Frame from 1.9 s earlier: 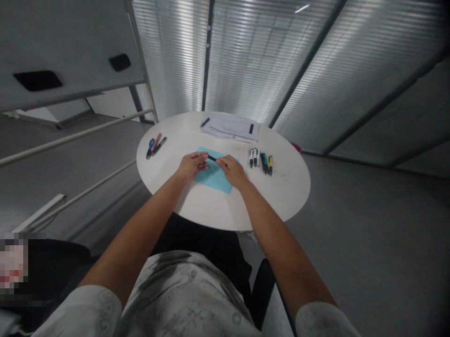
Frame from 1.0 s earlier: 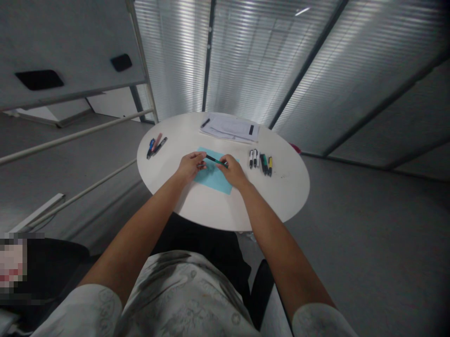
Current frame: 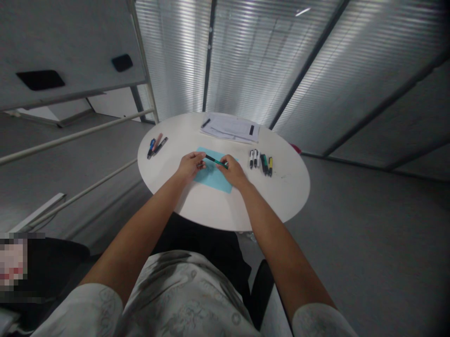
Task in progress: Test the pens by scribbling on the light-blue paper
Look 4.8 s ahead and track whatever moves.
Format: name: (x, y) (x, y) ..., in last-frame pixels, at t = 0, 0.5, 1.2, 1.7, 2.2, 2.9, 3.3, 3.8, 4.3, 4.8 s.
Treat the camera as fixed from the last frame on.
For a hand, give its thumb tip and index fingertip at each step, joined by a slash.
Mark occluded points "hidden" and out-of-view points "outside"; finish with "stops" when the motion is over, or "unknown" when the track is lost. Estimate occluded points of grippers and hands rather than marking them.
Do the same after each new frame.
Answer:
green and black pen: (218, 162) (217, 162) (220, 155) (229, 157) (238, 158) (242, 159) (239, 157) stops
left hand: (207, 154)/(204, 156) (206, 154)/(203, 156) (206, 154)/(203, 156) (214, 162)/(211, 163) (208, 160)/(206, 158) stops
right hand: (218, 165)/(220, 163) (218, 164)/(217, 164) (228, 153)/(230, 153) (248, 147)/(236, 152) (261, 145)/(247, 157) (259, 141)/(249, 155) (250, 144)/(237, 153) (232, 152)/(231, 160) stops

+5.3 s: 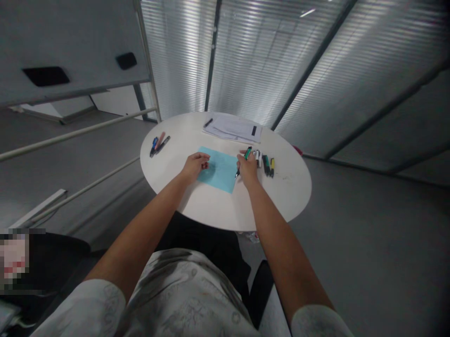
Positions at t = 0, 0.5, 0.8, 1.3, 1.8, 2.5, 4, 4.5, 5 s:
green and black pen: (244, 161) (240, 163) (240, 163) (238, 164) (246, 151) (248, 158) (251, 157) stops
left hand: (209, 161)/(209, 158) (209, 161)/(209, 158) (210, 161)/(209, 158) (209, 161)/(209, 158) (210, 160)/(209, 158) (209, 161)/(209, 159) (208, 161)/(209, 158) (209, 160)/(209, 158) (197, 142)/(198, 140)
right hand: (238, 154)/(240, 152) (234, 157)/(239, 149) (233, 157)/(238, 150) (236, 159)/(233, 154) (243, 155)/(244, 150) (249, 164)/(247, 159) (252, 163)/(250, 164) (252, 161)/(251, 160) (237, 166)/(233, 164)

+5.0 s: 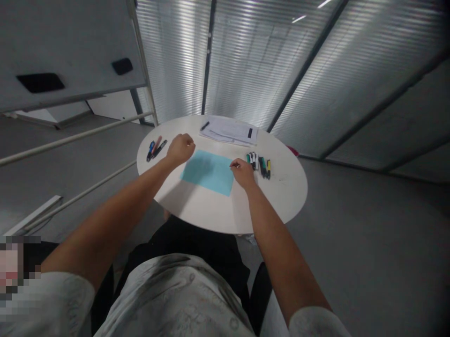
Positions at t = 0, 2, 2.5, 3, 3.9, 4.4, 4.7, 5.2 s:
slim black pen: (160, 148) (189, 139) (217, 159) (216, 159) stops
left hand: (193, 146)/(194, 144) (179, 143)/(179, 142) (205, 158)/(204, 156) (202, 158)/(201, 158) stops
right hand: (234, 168)/(230, 167) (235, 164)/(232, 163) (233, 156)/(234, 162) (233, 156)/(232, 160) (227, 161)/(228, 162) stops

